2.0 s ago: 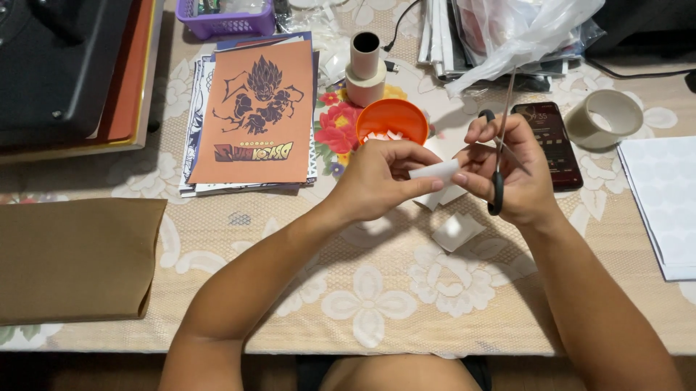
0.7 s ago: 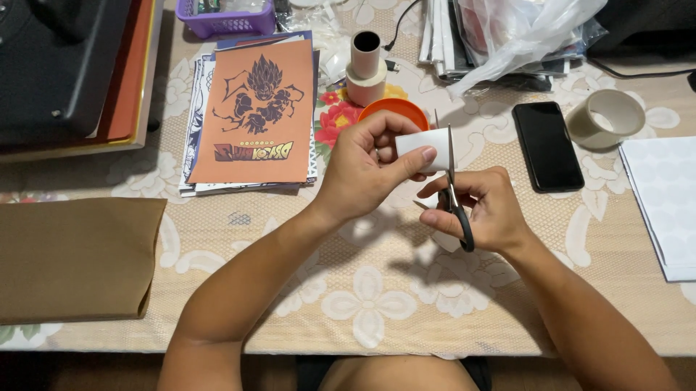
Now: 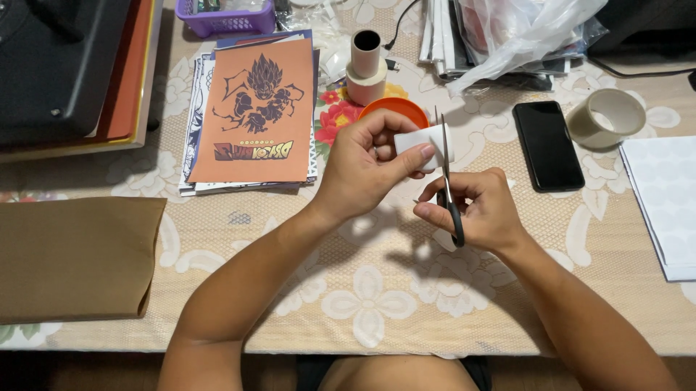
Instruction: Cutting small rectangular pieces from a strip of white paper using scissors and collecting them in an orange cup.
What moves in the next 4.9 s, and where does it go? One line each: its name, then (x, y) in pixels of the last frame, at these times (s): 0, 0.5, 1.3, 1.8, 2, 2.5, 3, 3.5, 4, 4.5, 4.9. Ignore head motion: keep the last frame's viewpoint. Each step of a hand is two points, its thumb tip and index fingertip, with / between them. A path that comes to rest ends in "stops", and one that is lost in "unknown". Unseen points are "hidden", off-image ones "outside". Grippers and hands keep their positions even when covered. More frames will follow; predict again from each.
black-handled scissors: (447, 178) (420, 164) (454, 163) (435, 181) (434, 181) (433, 183) (428, 181) (426, 180) (427, 180) (427, 182) (424, 175)
orange cup: (394, 122) (396, 133) (411, 166) (403, 172) stops
white paper strip: (423, 147) (396, 141) (392, 152) (402, 132) (410, 147) (411, 154) (408, 153) (399, 138) (412, 147) (412, 147) (407, 146)
left hand: (428, 151)/(421, 133) (405, 142)/(395, 133) (396, 154)/(396, 159) (408, 131)/(408, 139) (424, 149)/(421, 153) (421, 159)/(419, 161) (418, 160)/(413, 159) (405, 142)/(408, 142) (407, 157)/(410, 135) (410, 159)/(413, 136) (406, 158)/(407, 138)
right hand: (418, 209)/(426, 202) (398, 193)/(409, 204) (432, 180)/(430, 194) (407, 218)/(414, 217) (407, 221)/(414, 218) (406, 222)/(413, 221) (402, 216)/(415, 223) (402, 212)/(413, 221) stops

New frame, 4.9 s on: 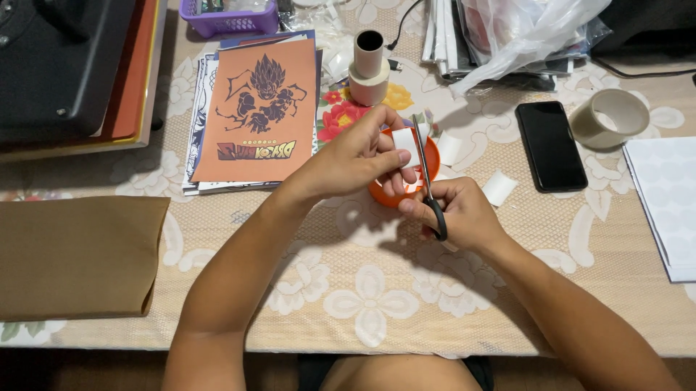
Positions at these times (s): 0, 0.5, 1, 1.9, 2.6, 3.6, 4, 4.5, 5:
black-handled scissors: (425, 175) (426, 183) (426, 184) (422, 181) (454, 167) (543, 122) (478, 208) (457, 179) (443, 184)
white paper strip: (449, 149) (449, 149) (449, 149) (449, 149) hidden hidden (451, 153) (407, 106) (420, 148)
left hand: (407, 158)/(408, 137) (418, 148)/(411, 150) (418, 161)/(413, 164) (406, 154)/(401, 159) (407, 165)/(410, 120) (409, 136)/(403, 154) (432, 160)/(433, 139) (405, 120)/(409, 105) (417, 155)/(423, 133)
right hand: (401, 209)/(414, 217) (398, 215)/(408, 220) (401, 217)/(411, 222) (402, 211)/(413, 222) (456, 188)/(440, 208) (478, 127)/(542, 113) (444, 184)/(500, 183) (419, 205)/(428, 177) (417, 215)/(413, 201)

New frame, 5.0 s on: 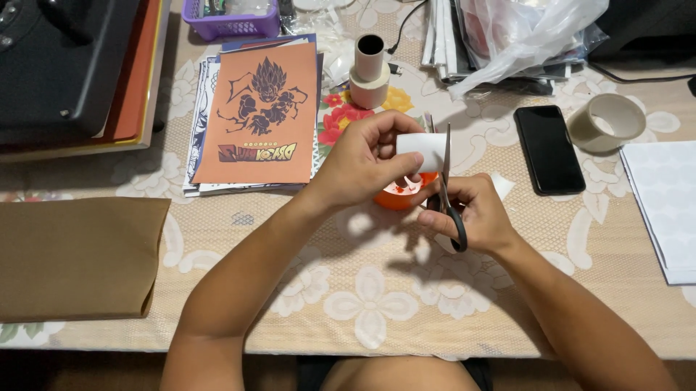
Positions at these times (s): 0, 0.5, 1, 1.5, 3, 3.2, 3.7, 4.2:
black-handled scissors: (444, 187) (443, 183) (440, 184) (440, 186) (428, 181) stops
white paper strip: (421, 151) (417, 141) (418, 150) (419, 151) (405, 139) (410, 143) (419, 149) (416, 147)
left hand: (417, 158)/(423, 136) (421, 148)/(419, 132) (426, 156)/(424, 143) (425, 157)/(425, 145) (417, 143)/(414, 138) (424, 151)/(420, 144) (428, 162)/(422, 150) (426, 159)/(420, 149)
right hand: (417, 217)/(414, 204) (410, 213)/(406, 205) (413, 210)/(420, 204) (410, 214)/(418, 210) (404, 211)/(405, 215) (406, 210)/(407, 214) (406, 211)/(411, 217) (402, 211)/(414, 220)

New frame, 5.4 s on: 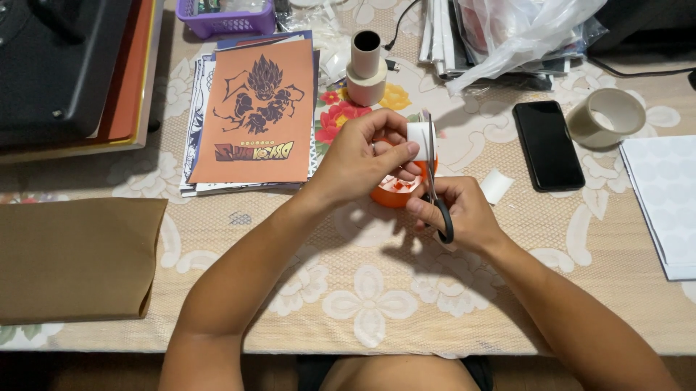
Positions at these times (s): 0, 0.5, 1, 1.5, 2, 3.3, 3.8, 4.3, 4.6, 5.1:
black-handled scissors: (431, 176) (432, 175) (432, 174) (431, 176) (427, 175) (470, 153) (509, 129) (519, 124) (489, 146) (451, 180)
orange cup: (401, 173) (401, 173) (401, 173) (401, 173) (401, 173) (385, 132) stops
white paper strip: hidden hidden hidden hidden hidden hidden (454, 157) (424, 142) (419, 135) (418, 138)
left hand: (412, 145)/(414, 133) (413, 148)/(414, 138) (409, 139)/(406, 129) (421, 152)/(418, 142) (418, 153)/(413, 142) (388, 172)/(368, 142) (425, 170)/(398, 119) (423, 159)/(411, 126) (417, 144)/(412, 113) (417, 138)/(412, 117)
right hand: (406, 202)/(407, 208) (403, 204)/(412, 211) (406, 199)/(408, 210) (403, 203)/(405, 210) (397, 206)/(408, 217) (438, 191)/(458, 141) (474, 153)/(497, 116) (475, 151)/(508, 116) (448, 176)/(459, 137) (422, 213)/(427, 198)

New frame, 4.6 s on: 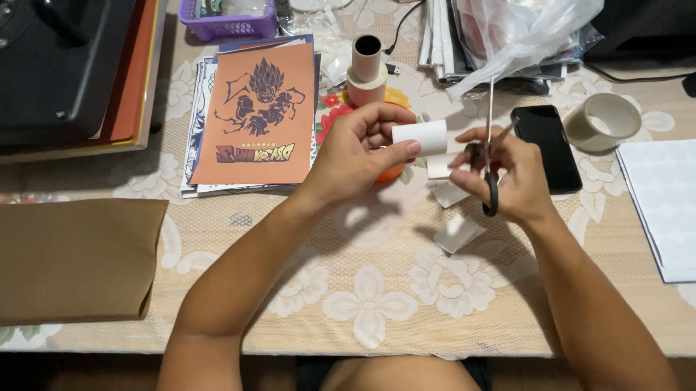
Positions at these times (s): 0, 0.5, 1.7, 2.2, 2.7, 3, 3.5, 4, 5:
black-handled scissors: (488, 149) (450, 182) (428, 168) (412, 159) (442, 161) (445, 167) (434, 176) (435, 177) (427, 177)
orange cup: (385, 141) (385, 141) (385, 141) (385, 141) (391, 144) (405, 165) stops
white paper strip: (420, 138) (418, 140) (406, 140) (381, 134) (381, 141) (394, 145) (412, 142) (415, 143) (408, 137)
left hand: (417, 147)/(413, 116) (418, 141)/(412, 120) (403, 143)/(398, 126) (381, 134)/(378, 121) (382, 145)/(381, 128) (396, 152)/(392, 134) (414, 141)/(410, 126) (419, 147)/(415, 128) (421, 144)/(414, 125)
right hand: (447, 178)/(458, 140) (422, 215)/(427, 200) (403, 196)/(412, 202) (392, 188)/(403, 197) (418, 189)/(424, 192) (419, 196)/(426, 200) (405, 208)/(415, 210) (406, 207)/(415, 208) (404, 206)/(408, 215)

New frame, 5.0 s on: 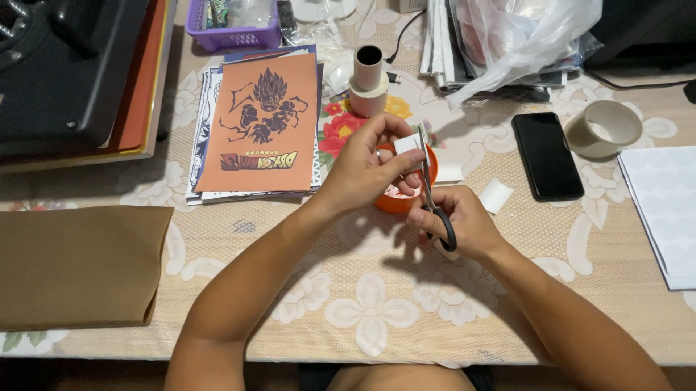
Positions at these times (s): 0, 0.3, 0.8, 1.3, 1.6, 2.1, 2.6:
white paper strip: (408, 147) (417, 151) (420, 152) (419, 150) (414, 146) (423, 151) (422, 152)
left hand: (421, 153)/(414, 135) (422, 158)/(407, 138) (412, 147)/(413, 136) (408, 146)/(406, 137) (403, 142)/(397, 132) (417, 150)/(407, 141) (416, 151)/(406, 143)

